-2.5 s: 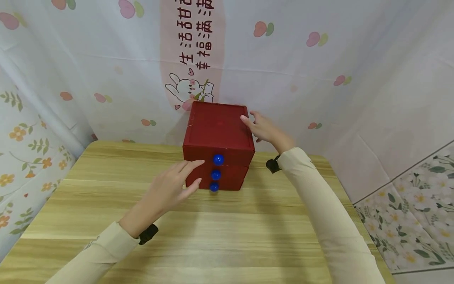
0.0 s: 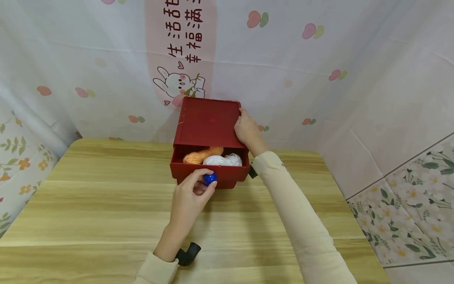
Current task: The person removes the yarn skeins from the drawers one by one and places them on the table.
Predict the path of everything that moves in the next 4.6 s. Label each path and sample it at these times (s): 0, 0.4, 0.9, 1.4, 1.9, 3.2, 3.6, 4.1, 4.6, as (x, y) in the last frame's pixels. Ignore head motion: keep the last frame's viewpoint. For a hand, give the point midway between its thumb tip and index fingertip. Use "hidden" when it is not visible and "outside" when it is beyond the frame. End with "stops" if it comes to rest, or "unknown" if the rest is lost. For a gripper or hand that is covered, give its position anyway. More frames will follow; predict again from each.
red top drawer with blue knob: (210, 170) (210, 179) (206, 187) (208, 192) stops
orange yarn skein: (203, 155) (203, 155) (203, 155) (203, 155) (203, 155) (206, 170) (207, 168) (190, 159) (150, 166)
left hand: (217, 179) (217, 190) (212, 199) (213, 205) (206, 193) (209, 174) (210, 172) (190, 159) (150, 164)

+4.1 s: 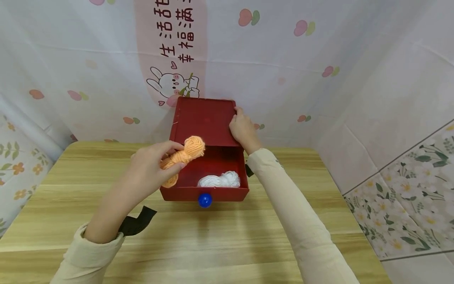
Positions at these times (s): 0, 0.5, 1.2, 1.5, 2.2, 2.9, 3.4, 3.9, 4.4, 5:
orange yarn skein: (182, 158) (143, 166) (147, 191) (149, 195) (150, 196) (147, 191) stops
left hand: (185, 159) (145, 165) (146, 192) (148, 195) (148, 193) (157, 162) (204, 173) (220, 176) (218, 184) (217, 182)

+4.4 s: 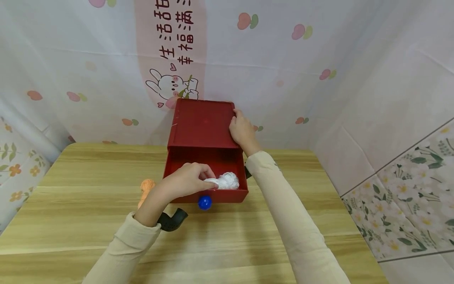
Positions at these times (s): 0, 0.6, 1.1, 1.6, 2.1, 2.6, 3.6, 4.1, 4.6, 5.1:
white yarn skein: (221, 182) (220, 180) (214, 169) (186, 158) (144, 161) (130, 177) (129, 197) stops
left hand: (217, 185) (216, 183) (213, 169) (181, 159) (139, 163) (125, 178) (126, 198) (129, 199) (130, 194) (162, 205)

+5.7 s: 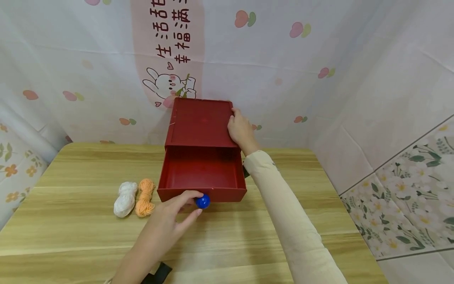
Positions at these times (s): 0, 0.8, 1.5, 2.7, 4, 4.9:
red top drawer with blue knob: (202, 192) (202, 186) (202, 170) (203, 156) stops
red middle drawer with blue knob: hidden hidden hidden (204, 173) (203, 173) (202, 184)
left hand: (206, 206) (207, 200) (206, 180) (207, 160) (207, 176) (207, 194)

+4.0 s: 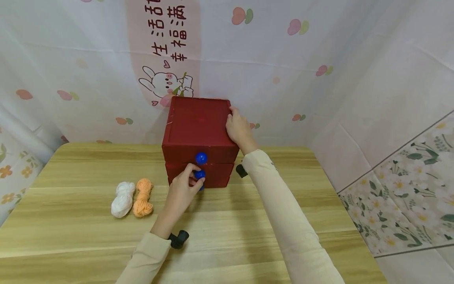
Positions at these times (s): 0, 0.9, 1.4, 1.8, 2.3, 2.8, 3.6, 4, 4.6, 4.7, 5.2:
red middle drawer with blue knob: (201, 173) (200, 184) (199, 197) (198, 204) stops
green yarn skein: hidden (184, 185) (184, 185) (184, 185) (184, 185) (184, 185) (191, 195) (192, 196) (187, 184) (178, 183) (125, 181)
left hand: (204, 176) (205, 193) (204, 209) (202, 217) (202, 217) (193, 194) (200, 197) (199, 198) (196, 177) (188, 175) (129, 170)

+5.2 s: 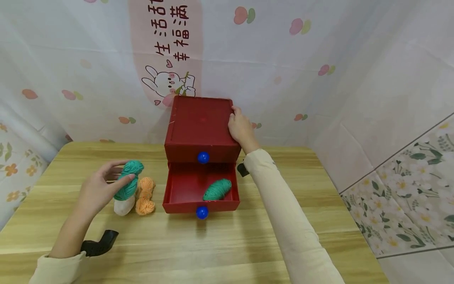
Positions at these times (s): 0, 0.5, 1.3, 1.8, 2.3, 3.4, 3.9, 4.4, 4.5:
green yarn skein: (128, 179) (100, 190) (109, 198) stops
green yarn skein: (218, 189) (218, 189) (218, 189) (218, 189) (218, 189) (219, 183) (203, 177) (139, 179) (124, 179)
left hand: (132, 168) (104, 180) (110, 184) (162, 172) (207, 183) (219, 184) (200, 178) (137, 178) (121, 179)

